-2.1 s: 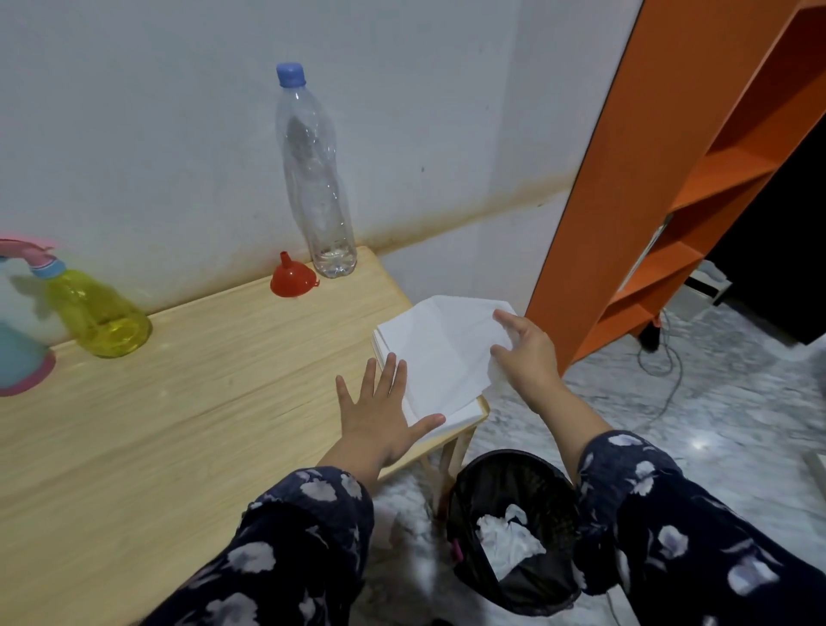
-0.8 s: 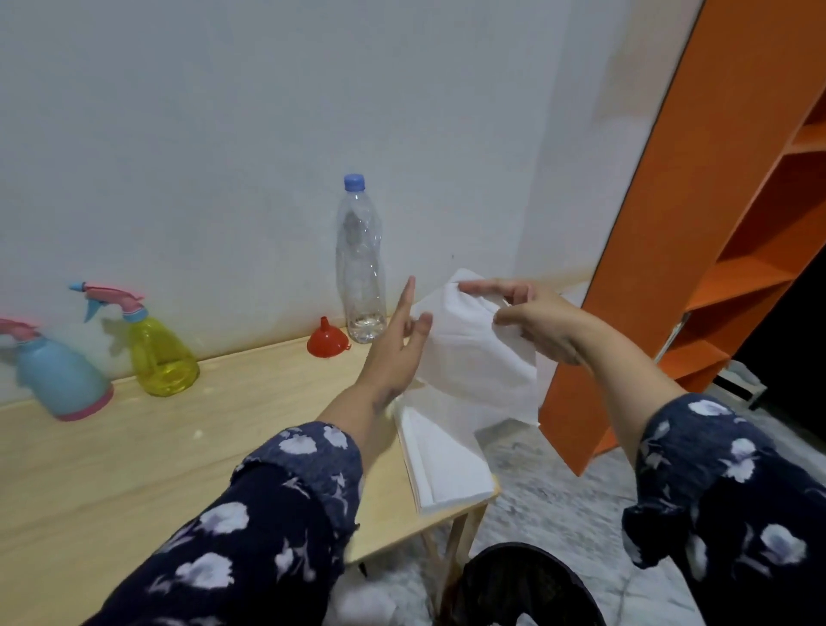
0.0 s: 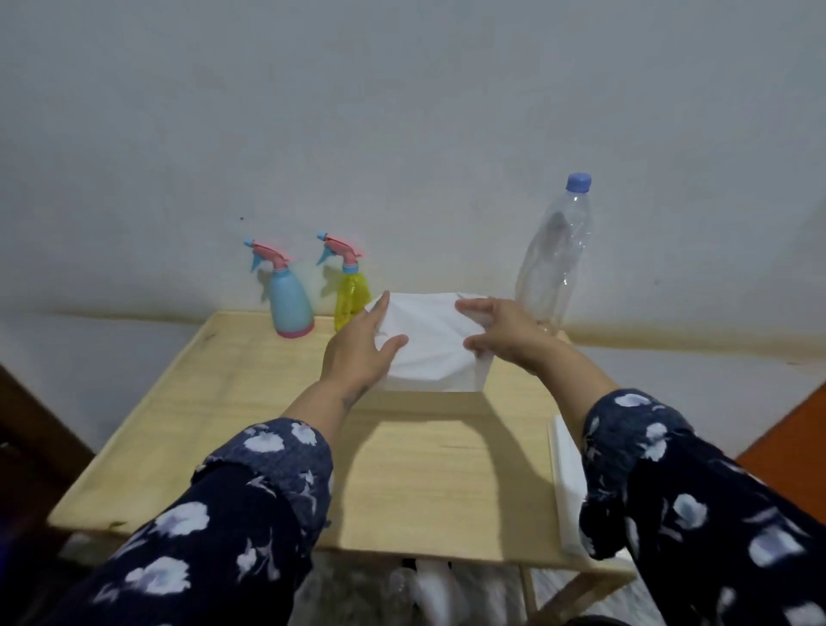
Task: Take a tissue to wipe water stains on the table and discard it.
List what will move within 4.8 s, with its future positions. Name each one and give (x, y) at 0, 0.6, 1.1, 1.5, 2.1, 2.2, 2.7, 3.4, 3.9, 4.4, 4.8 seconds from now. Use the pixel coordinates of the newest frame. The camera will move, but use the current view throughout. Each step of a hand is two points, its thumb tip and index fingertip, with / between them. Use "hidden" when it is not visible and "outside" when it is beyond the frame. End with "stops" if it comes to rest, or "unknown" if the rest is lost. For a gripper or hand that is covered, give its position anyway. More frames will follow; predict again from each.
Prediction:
white paper tissue: (430, 342) (300, 385) (292, 372) (292, 376) (276, 412) (273, 420) (272, 424) (260, 453) (237, 499) (244, 511) (292, 437)
left hand: (404, 330)/(384, 286) (281, 376)/(272, 337) (277, 359)/(283, 338) (286, 384)/(286, 348) (246, 426)/(264, 399) (239, 440)/(259, 411) (257, 449)/(265, 412) (242, 478)/(258, 438) (199, 534)/(242, 482) (201, 538)/(244, 485) (269, 462)/(287, 414)
right hand: (470, 345)/(458, 304) (332, 379)/(332, 361) (307, 365)/(321, 346) (301, 372)/(312, 352) (296, 427)/(300, 403) (292, 440)/(298, 413) (276, 446)/(285, 414) (266, 472)/(276, 443) (231, 529)/(263, 488) (253, 538)/(286, 506) (298, 465)/(329, 421)

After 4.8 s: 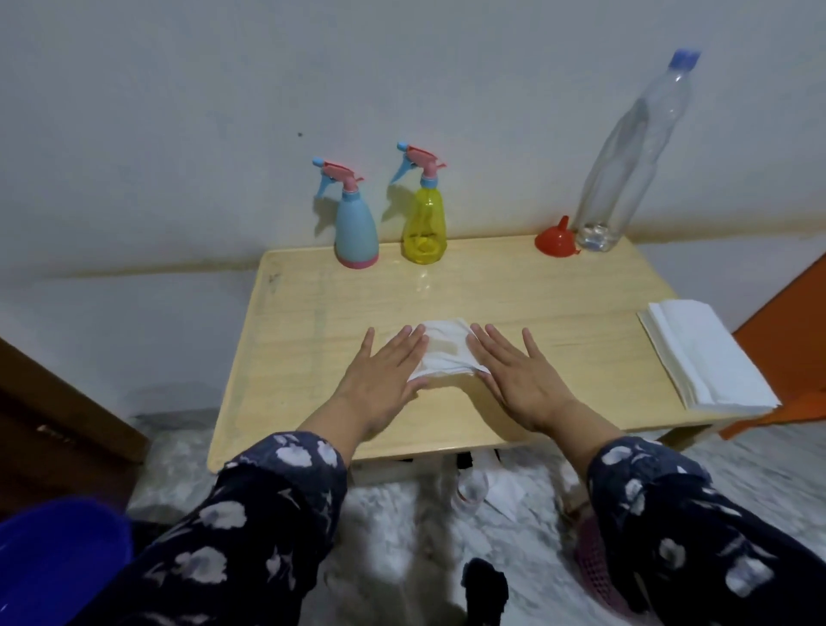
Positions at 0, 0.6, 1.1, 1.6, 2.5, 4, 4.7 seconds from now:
white paper tissue: (445, 348) (476, 266) (475, 274) (476, 319) (493, 406) (524, 261) (555, 336)
left hand: (424, 375)/(425, 330) (464, 282)/(458, 260) (462, 288)/(453, 270) (460, 336)/(453, 312) (480, 428)/(467, 392) (515, 271)/(502, 253) (539, 350)/(527, 324)
right hand: (485, 367)/(469, 331) (499, 272)/(490, 253) (501, 280)/(489, 263) (508, 326)/(493, 308) (540, 426)/(512, 389) (547, 269)/(536, 252) (587, 348)/(571, 323)

